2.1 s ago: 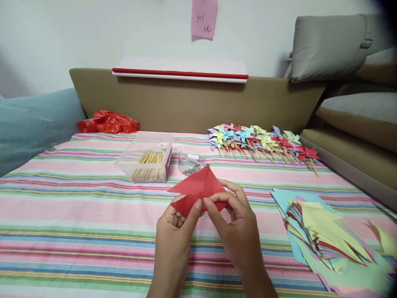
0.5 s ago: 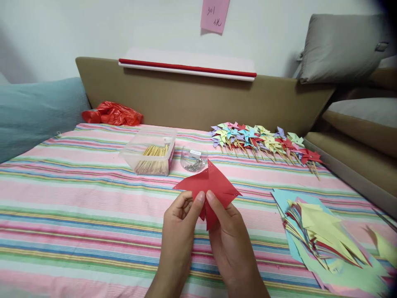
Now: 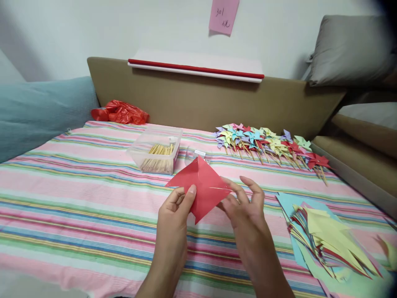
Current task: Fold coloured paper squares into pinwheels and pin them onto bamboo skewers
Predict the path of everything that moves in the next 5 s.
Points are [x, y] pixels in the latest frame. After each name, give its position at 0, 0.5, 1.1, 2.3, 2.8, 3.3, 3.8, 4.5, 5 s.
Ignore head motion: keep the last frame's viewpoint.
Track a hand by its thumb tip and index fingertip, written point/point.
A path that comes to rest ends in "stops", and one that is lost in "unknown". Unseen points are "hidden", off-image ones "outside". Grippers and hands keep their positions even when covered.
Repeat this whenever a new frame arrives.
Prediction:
red paper pinwheel: [199, 186] [197, 183] [209, 187] [210, 186] [217, 199] [218, 214] [225, 191] [206, 193] [194, 190]
left hand: [198, 187]/[196, 191] [199, 188]/[194, 199] [210, 193]/[206, 203] [212, 194]/[203, 210] [214, 202]/[209, 212] [217, 211]/[210, 220] [224, 203]/[215, 194] [204, 191]/[203, 196] [194, 187]/[191, 192]
right hand: [230, 196]/[238, 178] [211, 207]/[207, 208] [214, 198]/[217, 204] [218, 197]/[229, 193] [222, 202]/[214, 199] [216, 211]/[211, 211] [226, 192]/[219, 191] [239, 193]/[238, 181] [208, 214]/[206, 211]

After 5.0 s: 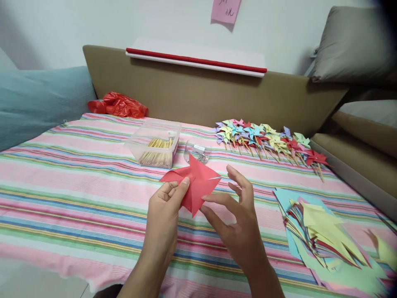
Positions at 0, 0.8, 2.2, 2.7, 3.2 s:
red paper pinwheel: [192, 182] [204, 184] [212, 192] [215, 205] [220, 191]
left hand: [192, 179]/[189, 185] [208, 187]/[203, 195] [210, 192]/[195, 207] [216, 204]/[210, 213] [217, 200]/[216, 194]
right hand: [205, 206]/[204, 203] [211, 193]/[212, 199] [225, 190]/[222, 189] [215, 206]/[213, 214] [226, 191]/[220, 196]

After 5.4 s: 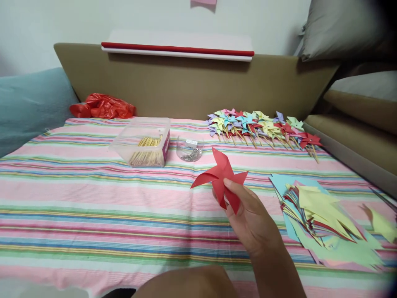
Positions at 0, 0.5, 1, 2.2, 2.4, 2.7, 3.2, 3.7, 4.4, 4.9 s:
red paper pinwheel: [221, 178] [215, 180] [218, 178] [196, 182] [180, 182] [179, 181] [192, 182] [194, 182] [162, 162] [190, 172]
right hand: [226, 178]/[225, 180] [222, 181]/[219, 182] [224, 179]/[225, 184] [203, 184]/[200, 181] [212, 186]/[213, 172] [195, 202]/[191, 200] [204, 189]/[204, 192] [204, 189]/[203, 193] [214, 183]/[210, 184] [225, 187]/[223, 195]

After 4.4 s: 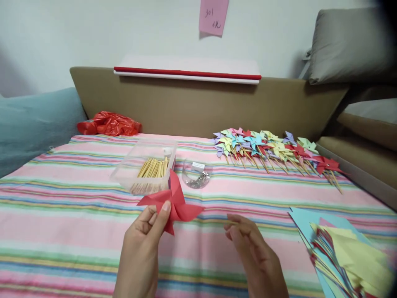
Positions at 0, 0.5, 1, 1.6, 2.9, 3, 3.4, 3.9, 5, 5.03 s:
red paper pinwheel: [171, 204] [202, 212] [233, 246] [272, 262] [195, 225] [193, 224] [198, 218] [227, 238] [234, 218] [235, 218]
left hand: [175, 204]/[171, 213] [204, 213]/[197, 223] [239, 247]/[222, 259] [274, 262]/[263, 268] [188, 223]/[201, 228] [187, 219]/[199, 222] [200, 221]/[201, 217] [233, 245]/[226, 237] [238, 219]/[230, 229] [240, 220]/[231, 230]
right hand: [234, 231]/[226, 228] [246, 235]/[243, 244] outside [267, 249]/[261, 254] [193, 175]/[196, 170] [195, 175]/[197, 170] [245, 220]/[252, 220] [279, 269]/[265, 239] [269, 278]/[261, 243] [268, 278]/[261, 242]

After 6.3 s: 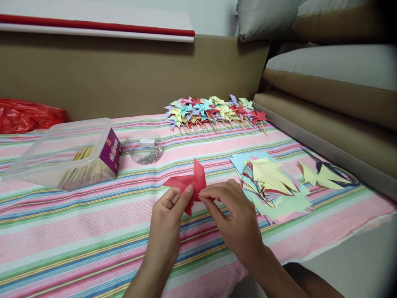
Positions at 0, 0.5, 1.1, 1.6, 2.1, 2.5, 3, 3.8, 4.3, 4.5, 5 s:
red paper pinwheel: [194, 185] [197, 189] [197, 190] [201, 189] [206, 190] [207, 190] [205, 189] [206, 208] [206, 204] [206, 199] [210, 188]
left hand: [195, 188]/[190, 201] [197, 191]/[196, 199] [199, 192]/[200, 196] [204, 195]/[203, 199] [207, 197]/[208, 193] [204, 198]/[205, 192] [197, 197]/[201, 192] [195, 206]/[203, 201] [196, 207]/[203, 204] [193, 213]/[190, 188] [87, 143]/[84, 144]
right hand: [205, 196]/[199, 198] [206, 197]/[199, 198] [207, 197]/[204, 199] [208, 196]/[210, 195] [211, 193]/[220, 182] [208, 193]/[208, 182] [204, 193]/[201, 188] [215, 202]/[210, 203] [209, 203]/[207, 203] [211, 198]/[208, 199] [211, 189]/[207, 187]

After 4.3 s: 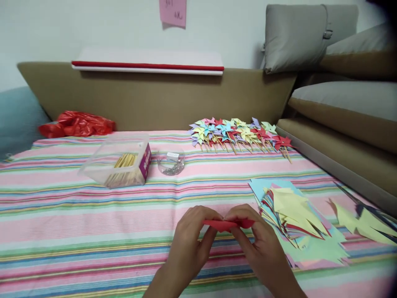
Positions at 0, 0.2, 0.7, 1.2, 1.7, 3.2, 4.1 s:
red paper pinwheel: [226, 224] [226, 219] [230, 209] [227, 211] [233, 203] [196, 232] [196, 232]
bamboo skewer: hidden hidden hidden hidden [146, 163] [200, 218] [201, 219]
left hand: [216, 225]/[224, 223] [213, 230]/[213, 205] [132, 151]/[129, 152] [136, 152]/[132, 149] [145, 166]/[153, 174] [202, 215]/[207, 228] [204, 219]/[203, 234]
right hand: [229, 223]/[227, 223] [231, 219]/[228, 220] [232, 211]/[227, 207] [232, 212]/[226, 212] [237, 204]/[227, 200] [211, 228]/[204, 224] [214, 229]/[207, 225]

